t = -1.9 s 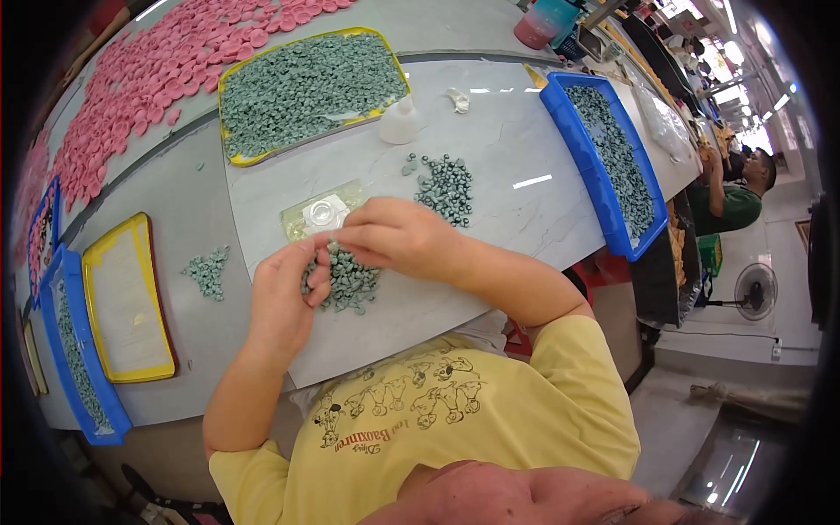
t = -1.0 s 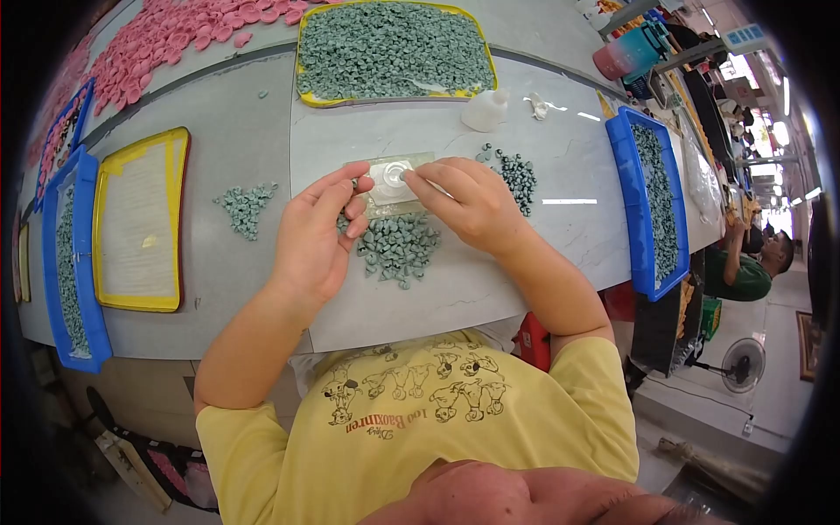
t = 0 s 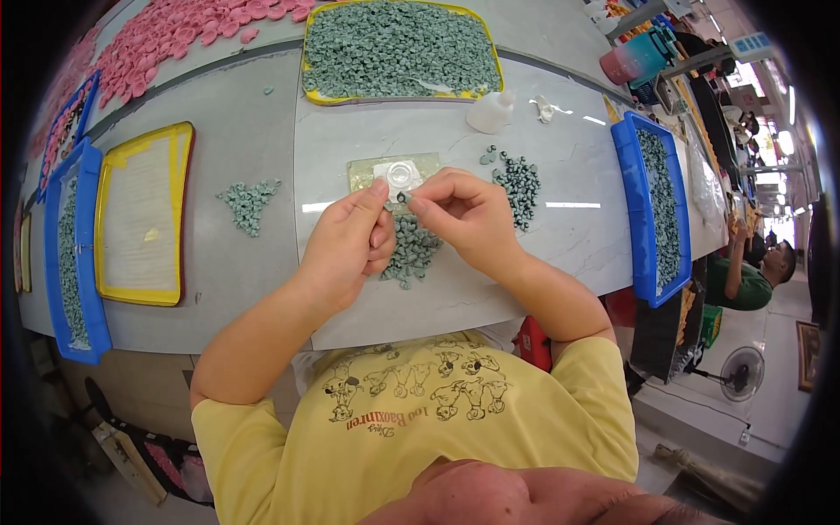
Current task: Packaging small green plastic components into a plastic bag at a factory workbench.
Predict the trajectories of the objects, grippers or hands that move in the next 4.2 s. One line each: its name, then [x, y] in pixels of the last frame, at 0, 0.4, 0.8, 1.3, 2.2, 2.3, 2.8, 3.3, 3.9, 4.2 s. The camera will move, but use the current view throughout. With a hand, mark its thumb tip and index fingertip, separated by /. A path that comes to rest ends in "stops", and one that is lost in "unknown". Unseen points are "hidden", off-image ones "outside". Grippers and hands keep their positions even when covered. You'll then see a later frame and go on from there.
handful of green plastic pieces: hidden hidden hidden hidden hidden hidden hidden hidden [346, 220] [331, 205]
small green plastic cap: [402, 197] [400, 198] [392, 209] [384, 215] hidden hidden hidden hidden hidden hidden
small green plastic cap: hidden hidden hidden hidden hidden hidden [414, 194] [421, 174] [401, 175] hidden
left hand: [378, 182]/[380, 216] [378, 181]/[372, 223] [382, 184]/[368, 234] [372, 188]/[374, 237] [402, 207]/[382, 248] [385, 198]/[382, 233] [389, 201]/[400, 203] [384, 200]/[401, 197] [349, 179]/[365, 193] [351, 181]/[370, 179]
right hand: [418, 204]/[415, 203] [414, 210]/[414, 199] [411, 226]/[406, 212] [401, 233]/[396, 218] [486, 161]/[481, 153] [485, 162]/[480, 155] [426, 200]/[417, 180] [434, 187]/[428, 173] [431, 198]/[408, 174] [427, 195]/[406, 174]

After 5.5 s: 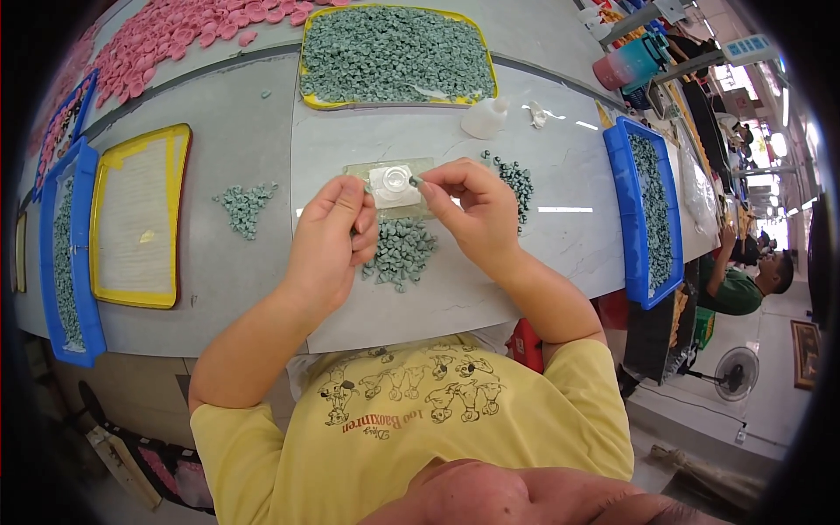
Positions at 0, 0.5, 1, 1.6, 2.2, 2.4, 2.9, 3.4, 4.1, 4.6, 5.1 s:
handful of green plastic pieces: hidden hidden hidden hidden hidden hidden hidden hidden hidden [375, 224] [392, 228]
small green plastic cap: [413, 181] [405, 191] [403, 205] [398, 210] hidden hidden hidden hidden hidden hidden hidden
left hand: [352, 177]/[363, 200] [380, 193]/[394, 222] unknown
right hand: [426, 191]/[425, 182] [418, 194]/[416, 195] [415, 214]/[418, 204] [411, 219]/[409, 204] [444, 192]/[432, 176] [457, 176]/[443, 162] [418, 204]/[414, 169] [415, 200]/[417, 171] [499, 159]/[495, 147] [503, 173]/[496, 163] [470, 177]/[460, 162]

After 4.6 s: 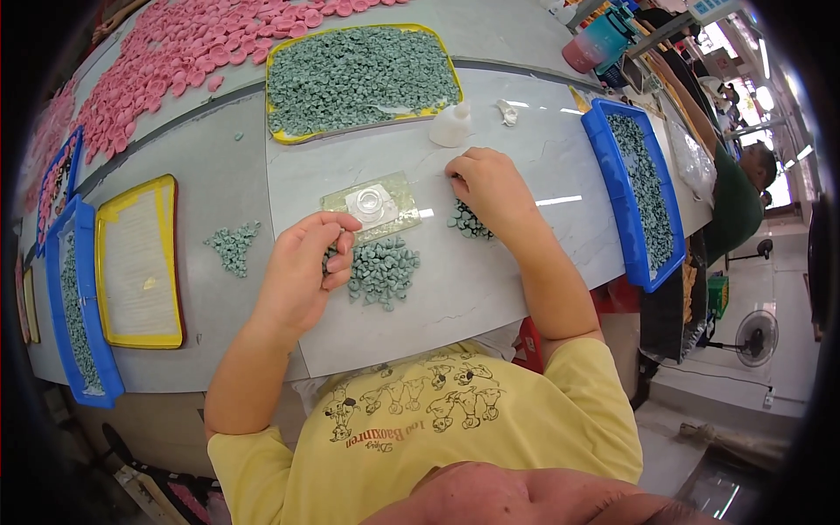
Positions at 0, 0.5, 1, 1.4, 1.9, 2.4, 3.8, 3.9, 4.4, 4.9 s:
handful of green plastic pieces: [329, 256] [343, 258] [358, 261] [372, 264] [364, 262] hidden hidden hidden hidden hidden
small green plastic cap: hidden [401, 187] [400, 244] [402, 241] [404, 237] [407, 234] [350, 222] [350, 221] [343, 236] [343, 231]
left hand: [341, 223]/[354, 227] [354, 229]/[376, 226] [386, 241]/[403, 246] [401, 245]/[408, 243] [401, 246]/[400, 242] [380, 238]/[394, 231] [305, 219]/[319, 250] [308, 219]/[320, 252] [324, 225]/[333, 257] [324, 229]/[338, 241]
right hand: [462, 181]/[455, 171] [418, 195]/[405, 181] [416, 253]/[416, 236] [434, 259]/[427, 241] [422, 257]/[418, 241] [422, 250]/[419, 235] [361, 221]/[360, 221] [362, 219]/[360, 223] [363, 241]/[353, 232] [368, 243]/[351, 232]

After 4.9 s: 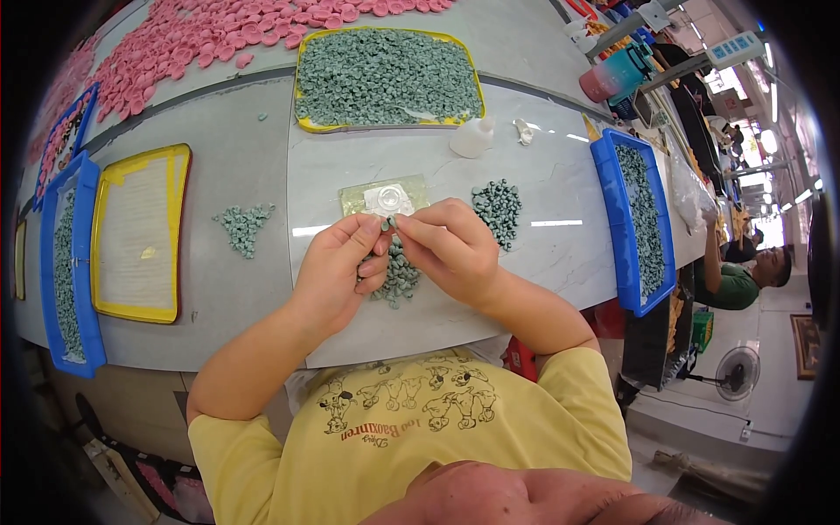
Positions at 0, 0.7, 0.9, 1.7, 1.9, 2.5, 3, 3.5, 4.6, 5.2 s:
handful of green plastic pieces: hidden hidden [331, 243] [370, 256] [376, 255] [358, 253] [352, 242] [342, 245] hidden hidden
small green plastic cap: [390, 222] [377, 227] [373, 227] hidden hidden hidden hidden hidden hidden hidden
left hand: [371, 217]/[382, 231] [364, 220]/[367, 239] [357, 222]/[362, 238] [408, 252]/[395, 263] [415, 249]/[401, 261] [367, 215]/[375, 206] [356, 208]/[372, 210] [346, 210]/[361, 206] [383, 233]/[392, 231] [346, 217]/[364, 211]
right hand: [410, 236]/[402, 223] [401, 246]/[387, 230] [393, 241]/[379, 226] [516, 235]/[513, 185] [509, 245]/[508, 190] [467, 223]/[462, 215] [433, 242]/[420, 232] [409, 239]/[398, 230] [406, 241]/[398, 227] [413, 221]/[393, 197]

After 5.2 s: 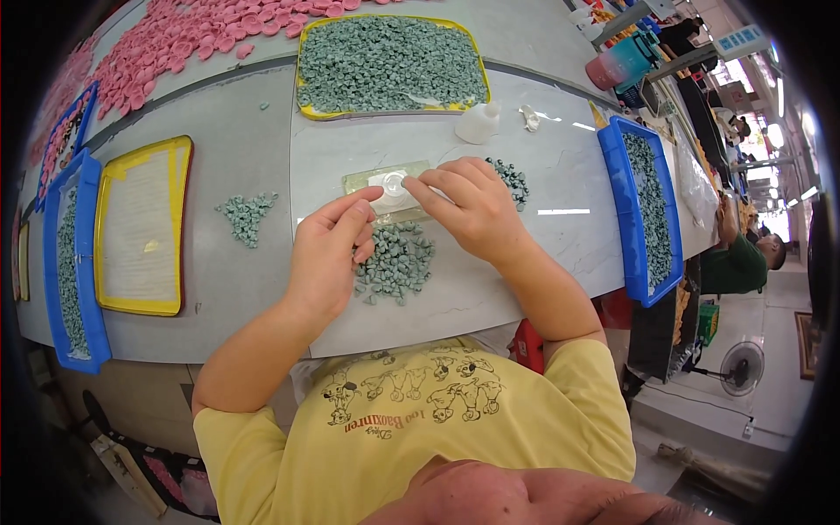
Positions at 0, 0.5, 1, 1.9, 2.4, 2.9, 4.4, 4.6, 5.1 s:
small green plastic cap: hidden hidden [415, 183] [398, 214] [389, 221] [383, 227] hidden hidden hidden
left hand: [365, 202]/[383, 196] [343, 196]/[349, 187] [354, 197]/[367, 185] [375, 199]/[379, 235] [377, 202]/[370, 246] [368, 209]/[370, 250] [389, 218]/[402, 225] [384, 215]/[395, 223] [351, 200]/[365, 199]
right hand: [436, 206]/[415, 181] [419, 211]/[400, 189] [426, 187]/[419, 183] [418, 227]/[413, 213] [413, 239]/[407, 220] [402, 243]/[394, 227] [414, 242]/[404, 224] [413, 241]/[401, 223] [420, 210]/[403, 187]

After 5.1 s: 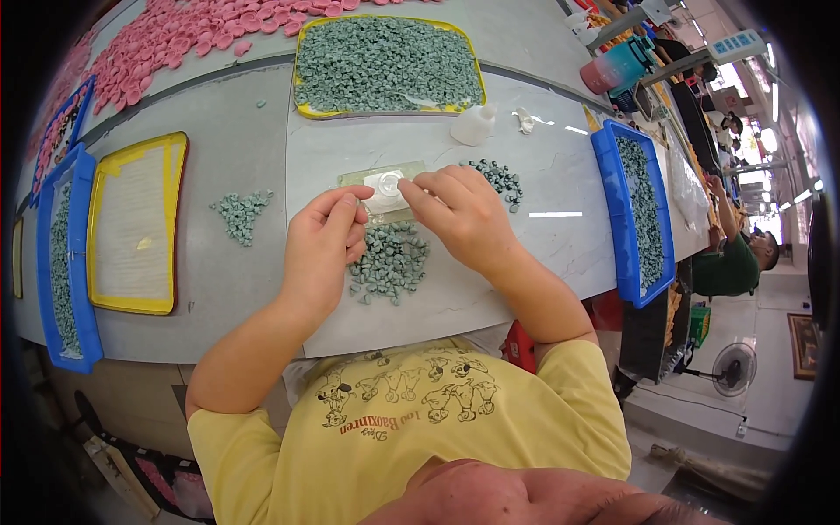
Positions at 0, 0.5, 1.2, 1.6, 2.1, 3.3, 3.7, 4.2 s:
small green plastic cap: hidden hidden [401, 185] [380, 214] [371, 221] hidden hidden hidden
left hand: [356, 197]/[369, 197] [331, 186]/[337, 185] [360, 200]/[368, 217] [363, 196]/[350, 242] [361, 198]/[345, 248] [356, 206]/[359, 237] [335, 211]/[342, 208] [355, 226]/[353, 223]
right hand: [424, 208]/[408, 185] [402, 212]/[379, 186] [413, 184]/[407, 187] [398, 223]/[392, 209] [391, 236]/[382, 220] [452, 200]/[446, 192] [434, 193]/[421, 183] [434, 192]/[430, 177]

